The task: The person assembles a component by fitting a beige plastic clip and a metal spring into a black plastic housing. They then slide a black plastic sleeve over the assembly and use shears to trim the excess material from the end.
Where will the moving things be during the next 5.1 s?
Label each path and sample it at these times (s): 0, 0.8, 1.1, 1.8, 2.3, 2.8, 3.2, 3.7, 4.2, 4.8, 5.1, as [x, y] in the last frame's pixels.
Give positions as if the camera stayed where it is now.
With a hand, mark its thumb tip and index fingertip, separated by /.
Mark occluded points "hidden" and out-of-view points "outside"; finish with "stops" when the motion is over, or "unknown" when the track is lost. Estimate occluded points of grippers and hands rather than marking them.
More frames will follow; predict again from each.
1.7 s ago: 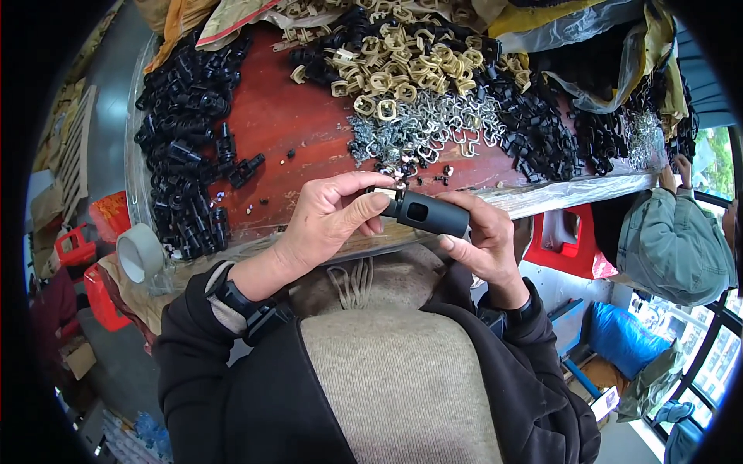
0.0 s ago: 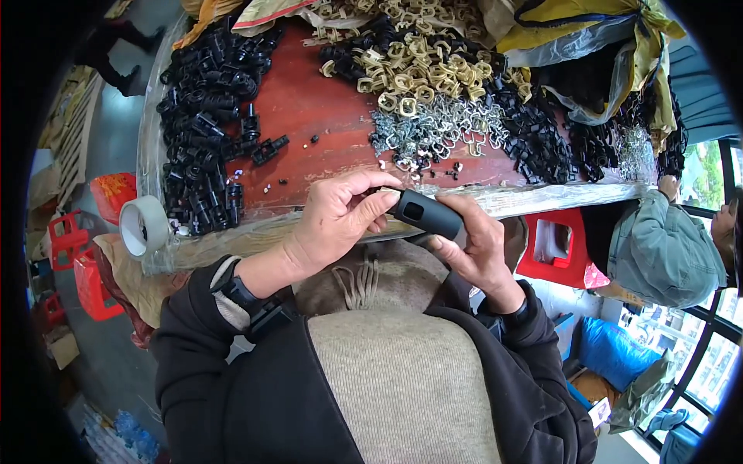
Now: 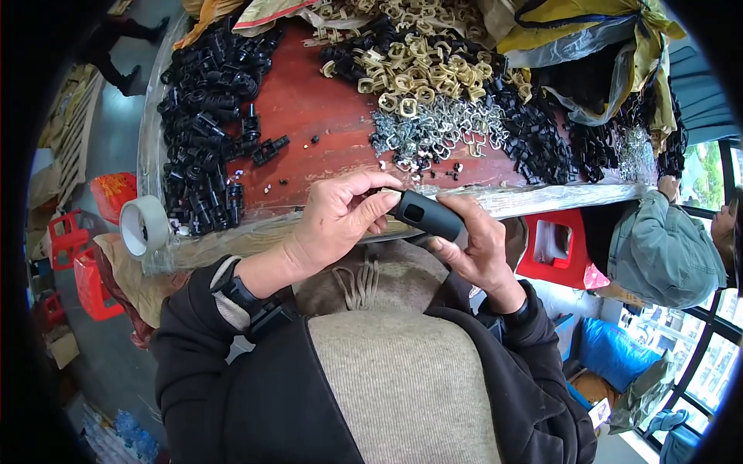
black plastic sleeve: [427, 216] [443, 194] [441, 218] [449, 200] [434, 202] [434, 215] [442, 197] [441, 199] [426, 214] [435, 197] [436, 192]
black housing with beige clip: [385, 198] [407, 184] [402, 207] [404, 189] [393, 188] [392, 201] [408, 185] [405, 187] [382, 200] [398, 185] [397, 181]
left hand: [391, 197]/[399, 187] [412, 194]/[417, 169] [405, 217]/[415, 191] [399, 191]/[408, 177] [395, 193]/[404, 180] [393, 209]/[402, 192] [402, 177]/[412, 168] [393, 179]/[402, 175] [378, 199]/[384, 186] [397, 182]/[404, 176] [390, 172]/[402, 167]
right hand: [428, 242]/[440, 198] [446, 209]/[446, 179] [445, 236]/[448, 201] [452, 218]/[452, 188] [438, 223]/[443, 184] [433, 237]/[441, 201] [444, 212]/[441, 187] [441, 216]/[440, 186] [432, 238]/[435, 202] [436, 218]/[441, 183] [439, 209]/[438, 180]

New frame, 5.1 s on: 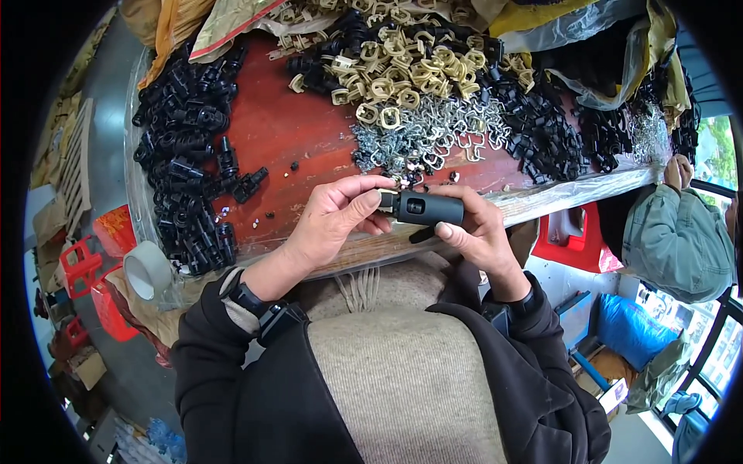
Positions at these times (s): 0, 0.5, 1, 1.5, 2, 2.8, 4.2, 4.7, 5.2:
black plastic sleeve: [431, 210] [426, 228] [433, 217] [427, 223] [428, 211] [426, 240] [410, 264] [411, 258] [415, 245]
black housing with beige clip: [387, 202] [383, 225] [391, 208] [386, 206] [390, 188] hidden hidden hidden hidden
left hand: [376, 196]/[392, 184] [377, 215]/[391, 207] [389, 209]/[397, 196] [390, 203]/[397, 191] [398, 189]/[403, 178] [420, 240]/[428, 202] [406, 212]/[434, 138] [410, 205]/[444, 184] [415, 200]/[441, 160]
right hand: [434, 231]/[433, 194] [436, 251]/[432, 215] [439, 239]/[439, 198] [424, 245]/[430, 205] [421, 238]/[433, 197] [410, 273]/[411, 193] [383, 303]/[374, 249] [393, 296]/[384, 254] [395, 280]/[384, 240]

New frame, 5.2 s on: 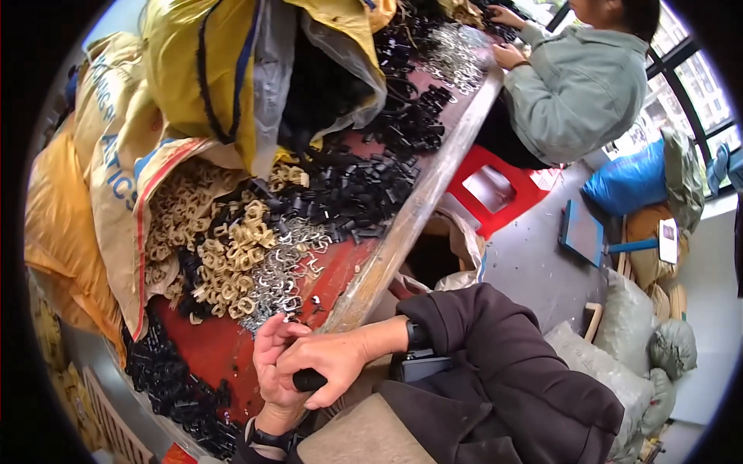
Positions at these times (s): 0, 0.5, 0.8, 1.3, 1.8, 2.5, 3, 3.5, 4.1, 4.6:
black plastic sleeve: [309, 379] [308, 377] [293, 361] [295, 349] [299, 357] [298, 359] [306, 356] [306, 355] [305, 361] [292, 362]
left hand: [272, 366]/[285, 313] [258, 359]/[265, 303] [293, 350]/[287, 324] [281, 357]/[284, 332] [298, 360]/[292, 333] [310, 369]/[299, 328] [319, 369]/[298, 326] [317, 364]/[299, 322] [317, 371]/[292, 329] [300, 368]/[295, 339]
right hand: [316, 406]/[296, 386] [314, 404]/[289, 379] [295, 386]/[259, 341] [306, 370]/[279, 326] [315, 376]/[282, 335] [323, 374]/[291, 333] [325, 357]/[304, 337] [324, 354]/[314, 342] [327, 362]/[314, 349] [320, 360]/[298, 346]

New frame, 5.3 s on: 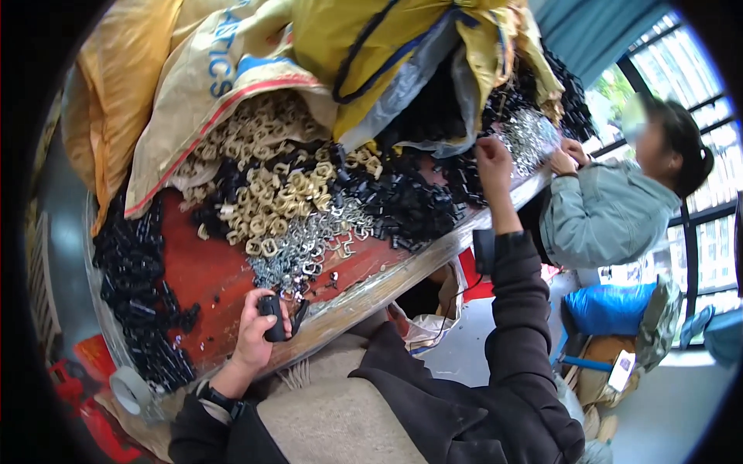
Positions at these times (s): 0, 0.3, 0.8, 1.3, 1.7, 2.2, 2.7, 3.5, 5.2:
black plastic sleeve: [272, 318] [274, 328] [274, 321] [273, 314] [263, 315] [255, 316] [260, 314] [283, 329] [270, 315]
black-handled shears: hidden hidden hidden [490, 144] [516, 202] [353, 348] [342, 345] [345, 359] [354, 346]
left hand: [271, 318]/[271, 295] [277, 323]/[274, 300] [277, 322]/[281, 294] [256, 299]/[275, 284] [247, 298]/[261, 286] [230, 289]/[263, 284] [239, 295]/[268, 288] [273, 318]/[279, 313] [257, 295]/[273, 302]
right hand: [473, 148]/[475, 144] [462, 142]/[467, 134] [469, 146]/[474, 132] [495, 156]/[501, 145] [488, 217]/[498, 191] [374, 383]/[346, 335] [355, 377]/[337, 341] [368, 366]/[347, 368] [353, 366]/[346, 343]

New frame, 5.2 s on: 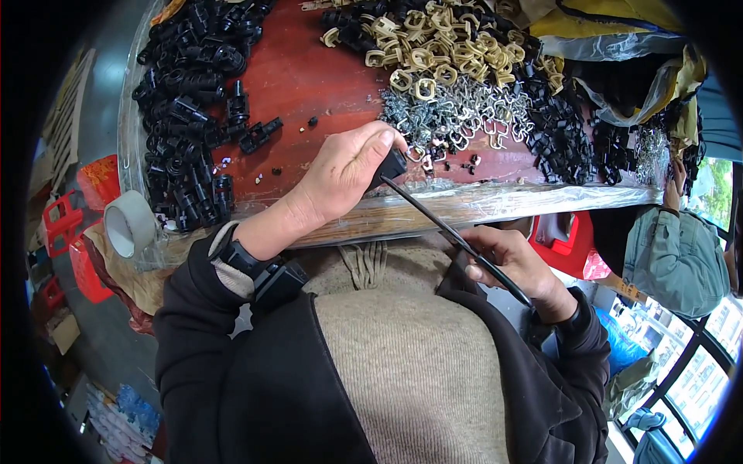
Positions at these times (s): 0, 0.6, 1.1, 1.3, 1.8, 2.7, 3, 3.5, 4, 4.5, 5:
black plastic sleeve: [390, 166] [389, 178] [395, 181] [395, 182] [389, 171] [378, 159] [386, 164] [377, 134] [360, 113] [356, 141] [381, 146]
black-handled shears: [468, 248] [463, 258] [462, 256] [467, 254] [455, 249] [456, 238] [468, 238] [448, 225] [443, 208] [468, 241] [473, 230]
left hand: [392, 132]/[398, 152] [390, 151]/[392, 159] [396, 166]/[388, 166] [396, 164]/[391, 164] [388, 151]/[384, 155] [374, 137]/[373, 138] [385, 148]/[381, 146] [371, 119]/[371, 120] [335, 67]/[368, 69] [347, 92]/[385, 99] [373, 102]/[403, 112]
right hand: [463, 273]/[452, 240] [456, 284]/[454, 251] [455, 276]/[452, 250] [456, 272]/[453, 246] [443, 270]/[439, 248] [443, 256]/[440, 234] [457, 250]/[458, 219] [436, 244]/[431, 238] [447, 236]/[423, 222] [449, 293]/[458, 208] [460, 274]/[475, 209]

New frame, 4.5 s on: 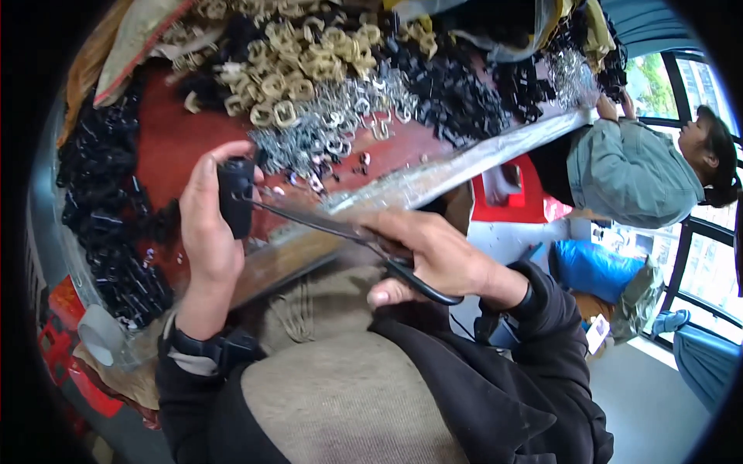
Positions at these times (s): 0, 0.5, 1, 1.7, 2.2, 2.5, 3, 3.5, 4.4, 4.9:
black plastic sleeve: [236, 196] [259, 190] [266, 190] [274, 193] [273, 191] [277, 196] [280, 208] [279, 211] [281, 202] [273, 193]
black-handled shears: [374, 245] [379, 231] [376, 240] [383, 242] [381, 239] [384, 247] [385, 255] [378, 258] [374, 247] [366, 242]
left hand: [210, 157]/[248, 145] [235, 155]/[271, 149] [251, 165]/[265, 156] [258, 171]/[271, 166] [257, 171]/[271, 167] [261, 178]/[274, 167] [265, 191]/[277, 184] [264, 195]/[276, 191] [267, 188]/[276, 187] [260, 182]/[262, 176]
right hand: [372, 304]/[355, 216] [381, 279]/[376, 209] [380, 281]/[374, 217] [381, 283]/[376, 222] [381, 281]/[373, 221] [382, 280]/[373, 231] [382, 281]/[373, 250] [374, 279]/[363, 254] [370, 267]/[364, 255] [360, 260]/[359, 248]

